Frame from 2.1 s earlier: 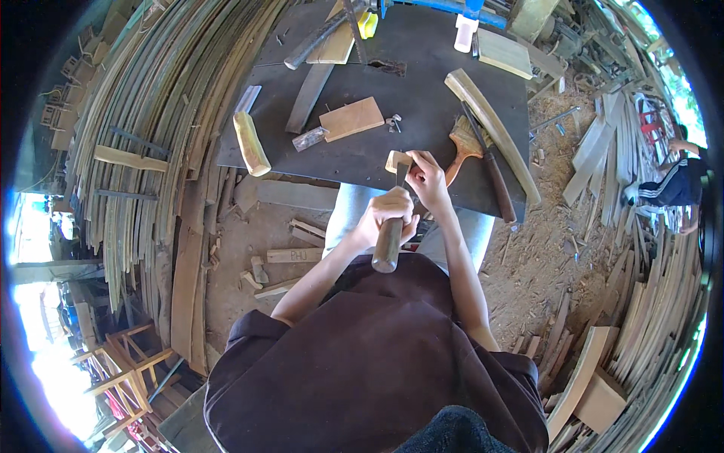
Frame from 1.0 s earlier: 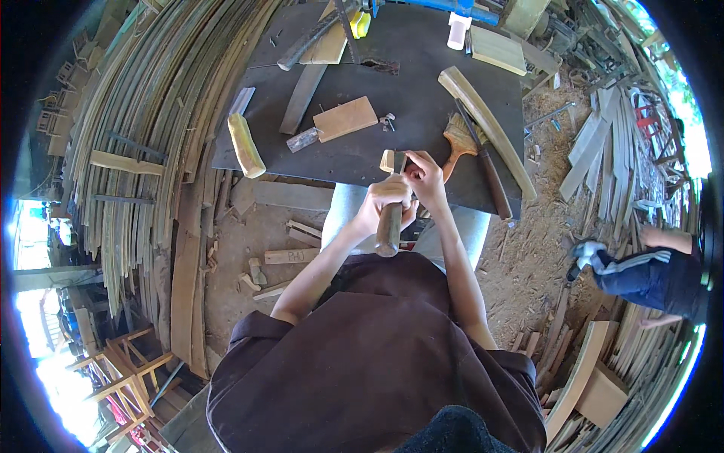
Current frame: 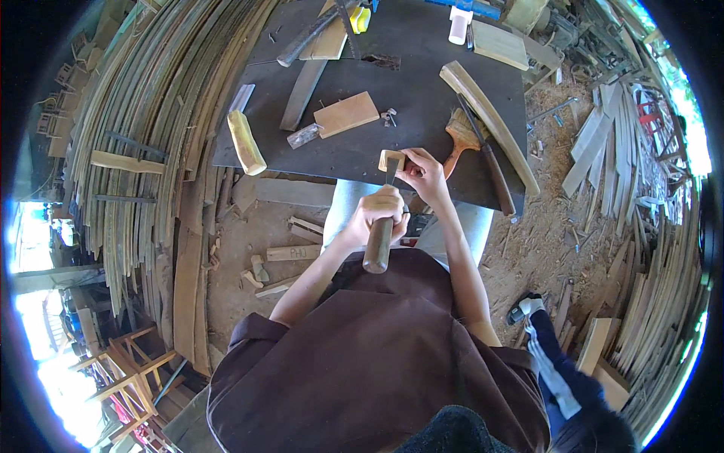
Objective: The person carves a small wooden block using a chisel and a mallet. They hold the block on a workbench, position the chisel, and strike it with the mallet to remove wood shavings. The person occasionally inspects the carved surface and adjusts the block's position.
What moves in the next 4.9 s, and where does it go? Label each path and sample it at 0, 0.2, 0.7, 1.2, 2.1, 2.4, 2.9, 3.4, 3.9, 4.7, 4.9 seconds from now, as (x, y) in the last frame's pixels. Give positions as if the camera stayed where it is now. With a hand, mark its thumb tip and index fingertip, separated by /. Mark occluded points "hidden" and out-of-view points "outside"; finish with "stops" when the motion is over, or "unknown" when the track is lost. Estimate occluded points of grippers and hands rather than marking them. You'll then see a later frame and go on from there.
wooden-handled flat chisel: (381, 232) (379, 237) (388, 231) (388, 232) (389, 225) (387, 223) (375, 250) (380, 233) (376, 238) (379, 240) (382, 236)
left hand: (406, 221)/(391, 223) (405, 226)/(390, 228) (412, 218)/(397, 221) (413, 218)/(398, 221) (412, 210)/(398, 215) (410, 209)/(398, 213) (397, 236)/(385, 241) (403, 220)/(389, 225) (401, 223)/(386, 229) (403, 224)/(389, 229) (403, 222)/(391, 226)

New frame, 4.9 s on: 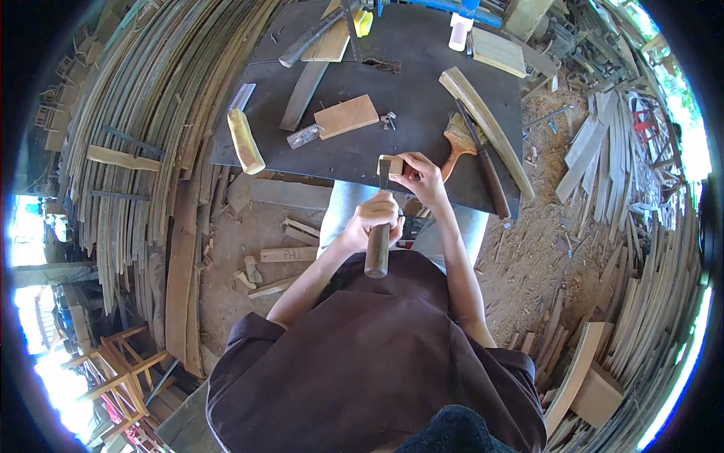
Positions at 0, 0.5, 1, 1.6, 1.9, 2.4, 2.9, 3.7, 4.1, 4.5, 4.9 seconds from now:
wooden-handled flat chisel: (379, 237) (381, 233) (379, 231) (378, 242) (382, 229) (382, 232) (387, 237) (352, 230) (364, 236) (395, 240) (401, 243)
left hand: (400, 224)/(388, 227) (403, 220)/(391, 223) (402, 222)/(388, 225) (403, 231)/(389, 233) (405, 219)/(392, 221) (406, 221)/(392, 223) (410, 227)/(396, 229) (376, 211)/(362, 219) (389, 216)/(374, 226) (418, 227)/(405, 230) (419, 229)/(407, 233)
right hand: (391, 178)/(397, 156) (391, 179)/(396, 157) (390, 180)/(396, 157) (393, 179)/(397, 158) (393, 178)/(397, 157) (394, 180)/(396, 158) (395, 179)/(397, 158) (394, 172)/(401, 149) (391, 175)/(399, 156) (383, 178)/(409, 168) (375, 174)/(402, 155)

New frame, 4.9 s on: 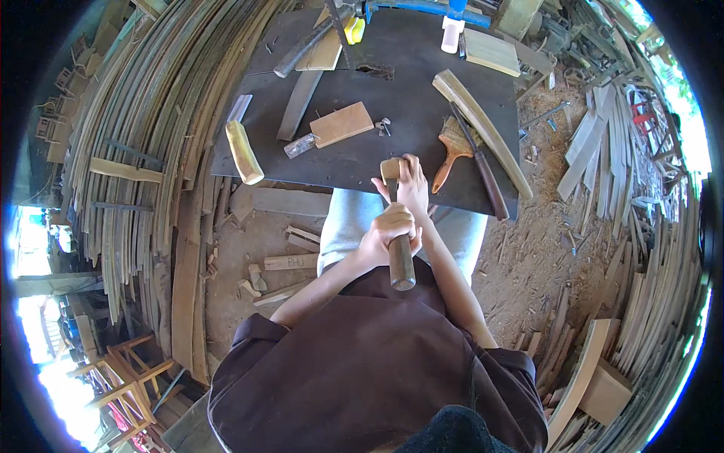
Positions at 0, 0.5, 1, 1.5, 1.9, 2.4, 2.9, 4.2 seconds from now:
wooden-handled flat chisel: (399, 248) (394, 252) (391, 243) (394, 238) (392, 235) (389, 251) (387, 252) (390, 237)
right hand: (372, 180)/(399, 160) (376, 177)/(400, 164) (377, 177)/(401, 163) (376, 178)/(402, 164) (388, 179)/(402, 166) (376, 177)/(401, 164) (378, 177)/(401, 166) (387, 178)/(400, 166)

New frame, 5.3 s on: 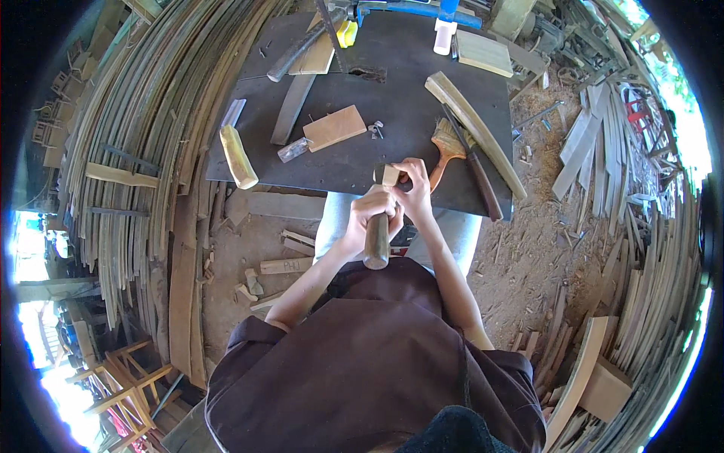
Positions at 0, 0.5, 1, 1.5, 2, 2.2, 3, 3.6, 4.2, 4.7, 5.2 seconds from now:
wooden-handled flat chisel: (378, 228) (364, 236) (385, 250) (392, 242) (394, 255) (394, 256) (393, 256) (389, 251) (388, 231) (355, 242) (370, 250)
left hand: (398, 209)/(386, 217) (388, 218)/(374, 227) (408, 233)/(394, 239) (414, 228)/(401, 234) (416, 239)/(405, 245) (416, 241)/(404, 247) (417, 241)/(404, 243) (410, 234)/(399, 240) (407, 215)/(396, 223) (380, 219)/(367, 232) (393, 237)/(378, 242)

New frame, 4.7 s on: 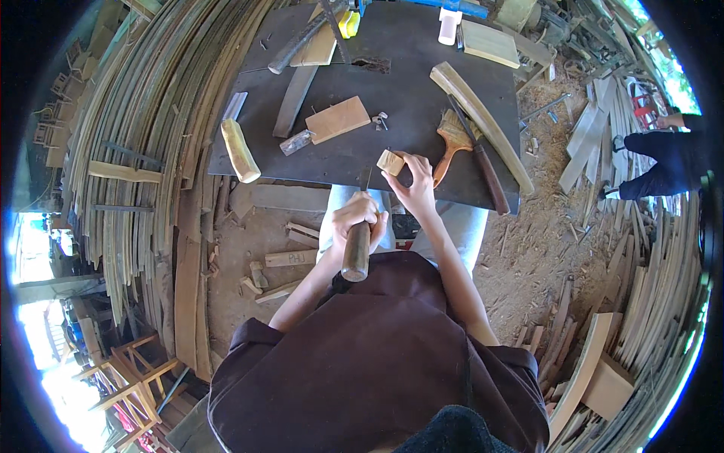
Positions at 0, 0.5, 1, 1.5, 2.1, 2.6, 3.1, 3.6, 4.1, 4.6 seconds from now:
wooden-handled flat chisel: (359, 237) (374, 245) (374, 248) (375, 249) (379, 239) (376, 219) (347, 213) (383, 185) (487, 189) (437, 197)
small wooden block: (390, 162) (386, 165) (383, 166) (384, 165) (383, 163) (387, 164) (384, 160) (384, 160) (386, 159) (379, 147)
left hand: (385, 213)/(371, 226) (397, 231)/(382, 236) (399, 230)/(383, 240) (401, 231)/(385, 238) (401, 222)/(388, 228) (399, 199)/(386, 208) (367, 200)/(354, 192) (399, 198)/(391, 164) (392, 188)/(393, 151) (392, 161)/(374, 132)
right hand: (386, 174)/(396, 157) (390, 179)/(395, 156) (387, 180)/(395, 157) (387, 180)/(395, 156) (387, 177)/(395, 155) (386, 179)/(394, 156) (375, 212)/(379, 150) (408, 214)/(410, 179) (485, 256)/(491, 197) (444, 233)/(452, 200)

